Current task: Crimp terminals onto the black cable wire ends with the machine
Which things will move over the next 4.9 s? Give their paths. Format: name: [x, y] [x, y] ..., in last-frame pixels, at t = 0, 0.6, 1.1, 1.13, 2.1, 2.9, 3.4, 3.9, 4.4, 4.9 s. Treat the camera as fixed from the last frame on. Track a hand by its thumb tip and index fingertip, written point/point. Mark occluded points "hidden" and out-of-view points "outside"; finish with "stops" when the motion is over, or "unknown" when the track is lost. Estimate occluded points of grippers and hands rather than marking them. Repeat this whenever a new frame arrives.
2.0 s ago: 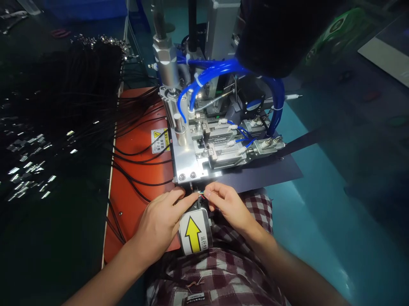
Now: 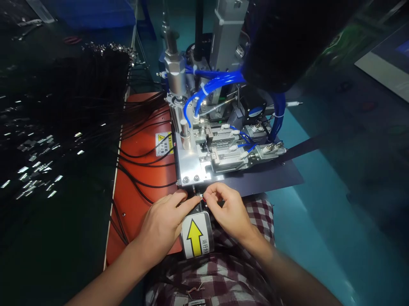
black cable with stripped wire ends: [200, 196] [201, 197] [196, 198] [196, 197] [197, 200] [197, 202] [196, 201] [202, 201] [151, 186] [151, 186]
left hand: [183, 208]/[199, 198] [184, 208]/[200, 198] [187, 204]/[192, 201] [187, 204]/[193, 202] [183, 205]/[194, 201] [184, 209]/[194, 202] [182, 207]/[194, 202] [187, 210]/[200, 200] [152, 224]/[170, 204] [147, 224]/[167, 200]
right hand: [208, 195]/[207, 201] [206, 193]/[207, 200] [204, 191]/[201, 197] [203, 191]/[201, 197] [206, 194]/[209, 203] [206, 192]/[208, 203] [203, 189]/[206, 199] [204, 190]/[205, 201] [201, 193]/[204, 202] [224, 189]/[220, 199]

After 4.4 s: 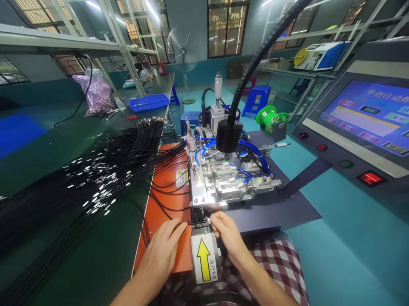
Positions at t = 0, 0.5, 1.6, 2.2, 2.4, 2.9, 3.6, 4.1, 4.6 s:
black cable with stripped wire ends: hidden hidden [210, 238] [215, 229] [214, 229] [213, 230] [215, 235] [215, 239] [216, 234]
left hand: [173, 238]/[187, 224] [169, 240]/[185, 221] [204, 247]/[210, 242] [212, 232]/[214, 243] [211, 232]/[213, 244] [212, 232]/[213, 241] [215, 233]/[217, 238] [217, 241]/[215, 249] [215, 233]/[216, 238]
right hand: [210, 213]/[214, 224] [229, 213]/[228, 224] [216, 235]/[219, 245] [222, 223]/[223, 232] [220, 224]/[222, 233] [216, 231]/[217, 238] [221, 228]/[219, 236] [215, 237]/[216, 241] [225, 220]/[219, 233]

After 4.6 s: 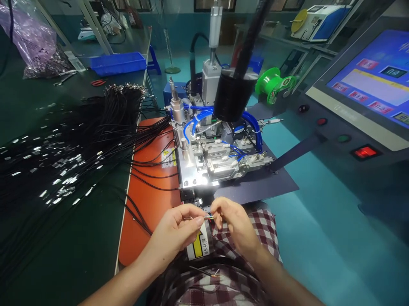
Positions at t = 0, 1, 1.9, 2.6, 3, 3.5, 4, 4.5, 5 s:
black cable with stripped wire ends: [208, 218] [206, 217] [203, 214] [203, 215] [204, 218] [204, 217] [205, 217] [205, 216] [198, 202]
left hand: [206, 217]/[207, 221] [207, 216]/[208, 219] [203, 214]/[202, 218] [204, 213]/[203, 218] [208, 214]/[203, 223] [205, 214]/[202, 224] [208, 216]/[203, 224] [207, 215]/[202, 222] [190, 205]/[197, 205]
right hand: [217, 202]/[211, 215] [211, 216]/[211, 221] [209, 217]/[210, 219] [206, 218]/[208, 224] [208, 220]/[212, 226] [210, 216]/[209, 220] [210, 217]/[212, 225] [205, 218]/[210, 226] [204, 200]/[207, 206]

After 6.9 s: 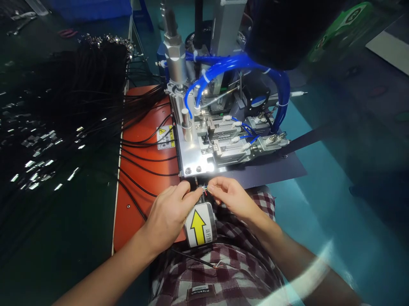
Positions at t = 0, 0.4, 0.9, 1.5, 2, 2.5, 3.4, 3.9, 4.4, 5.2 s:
right hand: [206, 187]/[209, 193] [205, 186]/[209, 194] [207, 187]/[210, 193] [211, 186]/[210, 190] [212, 186]/[210, 191] [208, 183]/[206, 189] [206, 182]/[208, 190] [205, 194]/[207, 201] [208, 188]/[210, 194] [205, 181]/[208, 192]

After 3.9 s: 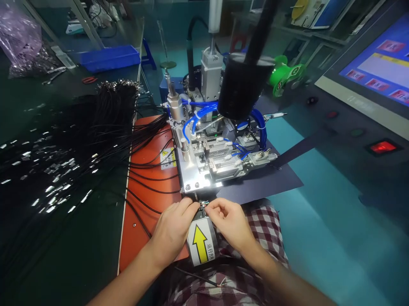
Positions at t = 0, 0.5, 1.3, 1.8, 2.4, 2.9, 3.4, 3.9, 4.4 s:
black cable with stripped wire ends: [201, 205] [202, 204] [201, 204] [200, 206] [159, 194] stops
black cable with stripped wire ends: [212, 284] [212, 284] [212, 284] [212, 284] [212, 284] [212, 284] [212, 275] [218, 236] [214, 220]
left hand: [194, 211]/[201, 207] [191, 214]/[200, 205] [192, 213]/[201, 206] [194, 217]/[203, 210] [165, 230]/[181, 212] [164, 230]/[181, 210] [182, 268]/[190, 271] [211, 253]/[217, 237] [216, 228]/[219, 238]
right hand: [206, 208]/[208, 215] [209, 203]/[211, 208] [205, 196]/[209, 206] [204, 201]/[206, 210] [205, 198]/[208, 207] [225, 198]/[222, 209] [229, 221]/[224, 242] [228, 240]/[227, 248] [230, 219]/[228, 226]

